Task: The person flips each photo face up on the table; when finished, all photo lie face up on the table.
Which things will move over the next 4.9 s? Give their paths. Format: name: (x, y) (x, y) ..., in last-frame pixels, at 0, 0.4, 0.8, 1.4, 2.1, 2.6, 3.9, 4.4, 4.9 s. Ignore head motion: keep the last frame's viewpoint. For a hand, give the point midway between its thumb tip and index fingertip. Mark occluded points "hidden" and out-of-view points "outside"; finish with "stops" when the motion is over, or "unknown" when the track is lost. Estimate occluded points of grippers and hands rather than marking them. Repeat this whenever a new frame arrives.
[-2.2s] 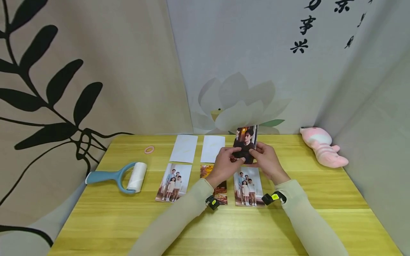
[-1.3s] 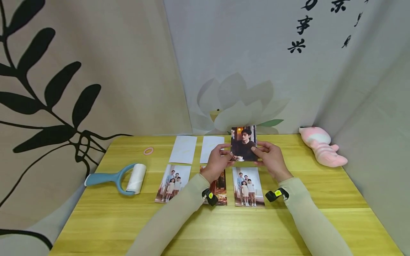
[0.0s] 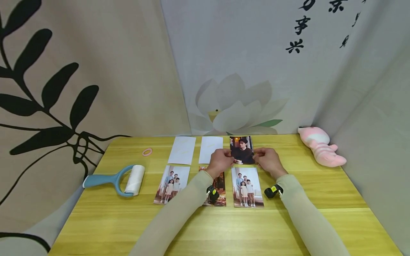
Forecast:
close-up portrait photo of man: (211, 149) (211, 149) (211, 149) (211, 149) (211, 150) (212, 149) (211, 147) (211, 143) (213, 139)
left hand: (229, 154) (229, 153) (225, 151) (207, 147) (202, 147) (202, 148) (202, 149) (202, 146) (211, 143)
right hand: (249, 154) (250, 153) (246, 149) (225, 144) (213, 149) (210, 155) unknown

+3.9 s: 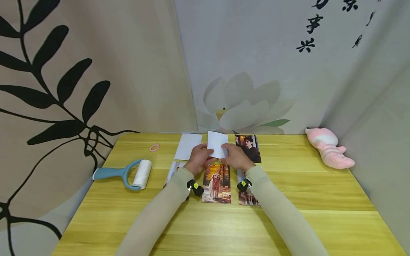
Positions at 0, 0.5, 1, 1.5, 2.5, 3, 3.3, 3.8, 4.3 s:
close-up portrait photo of man: (218, 145) (218, 141) (220, 137) (224, 139) (225, 141) (226, 143) (226, 143) (219, 140) (219, 140)
left hand: (208, 147) (209, 144) (218, 141) (227, 146) (220, 146) (214, 144) (209, 144) (205, 144) (205, 145)

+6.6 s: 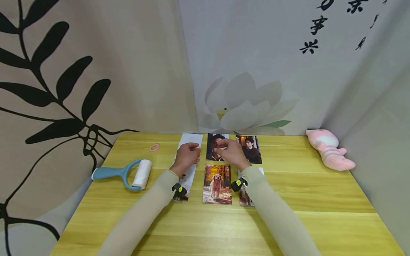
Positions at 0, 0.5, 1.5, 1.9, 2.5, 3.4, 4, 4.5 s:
golden retriever autumn photo: (189, 145) (190, 147) (190, 146) (190, 146) (189, 144) (196, 134) (205, 135) (209, 137)
left hand: (196, 147) (179, 143) (178, 145) (178, 146) (177, 146) (193, 140) (207, 143) (209, 146)
right hand: (212, 147) (196, 147) (187, 154) (187, 153) (188, 153) (194, 142) (205, 141) (214, 143)

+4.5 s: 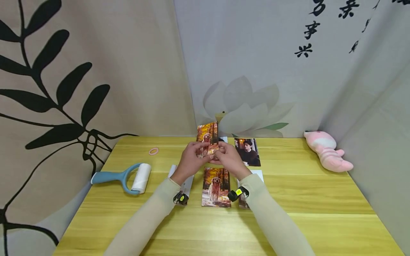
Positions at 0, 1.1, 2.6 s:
golden retriever autumn photo: (208, 139) (206, 141) (189, 149)
left hand: (207, 149) (192, 148) (174, 156)
right hand: (212, 146) (216, 146) (196, 155)

